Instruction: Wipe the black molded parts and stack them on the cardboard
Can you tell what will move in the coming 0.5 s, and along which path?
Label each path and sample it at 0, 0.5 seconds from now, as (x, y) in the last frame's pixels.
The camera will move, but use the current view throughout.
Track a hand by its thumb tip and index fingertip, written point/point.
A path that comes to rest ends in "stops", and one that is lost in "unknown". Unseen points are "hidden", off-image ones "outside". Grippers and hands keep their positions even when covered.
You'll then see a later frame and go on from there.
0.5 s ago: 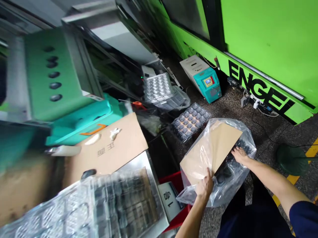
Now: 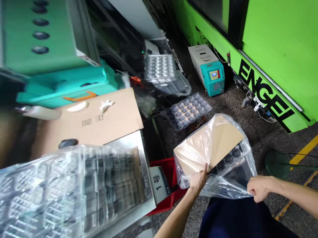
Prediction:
brown cardboard sheet: (209, 147) (206, 154)
left hand: (206, 175)/(206, 163) (210, 203)/(214, 191)
right hand: (261, 199)/(261, 198) (244, 190)/(244, 189)

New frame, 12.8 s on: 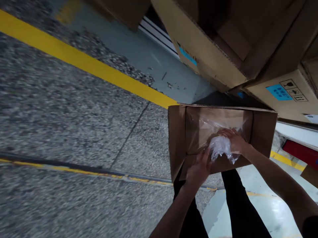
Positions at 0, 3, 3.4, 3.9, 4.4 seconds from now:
clear plastic bag with trays of black parts: (220, 138) (217, 128) (225, 129) (225, 128) (228, 140)
brown cardboard box with flaps: (221, 140) (225, 134) (228, 135) (225, 133) (218, 139)
left hand: (211, 162)/(208, 151) (235, 134)/(228, 124) (233, 137)/(228, 126) (233, 123)/(217, 123) (223, 159)/(220, 145)
right hand: (224, 147)/(219, 135) (248, 125)/(244, 122) (242, 116)/(241, 110) (242, 112)/(240, 110) (235, 135)/(233, 127)

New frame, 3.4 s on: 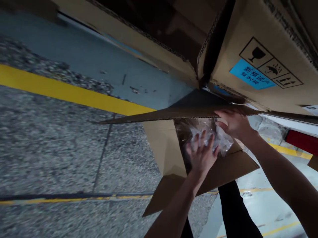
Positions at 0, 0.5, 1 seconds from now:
clear plastic bag with trays of black parts: (204, 136) (209, 131) (211, 148)
left hand: (214, 145)/(205, 132) (216, 125)/(195, 128) (204, 176)/(199, 157)
right hand: (215, 119)/(214, 109) (215, 112)/(214, 109) (219, 141)/(216, 130)

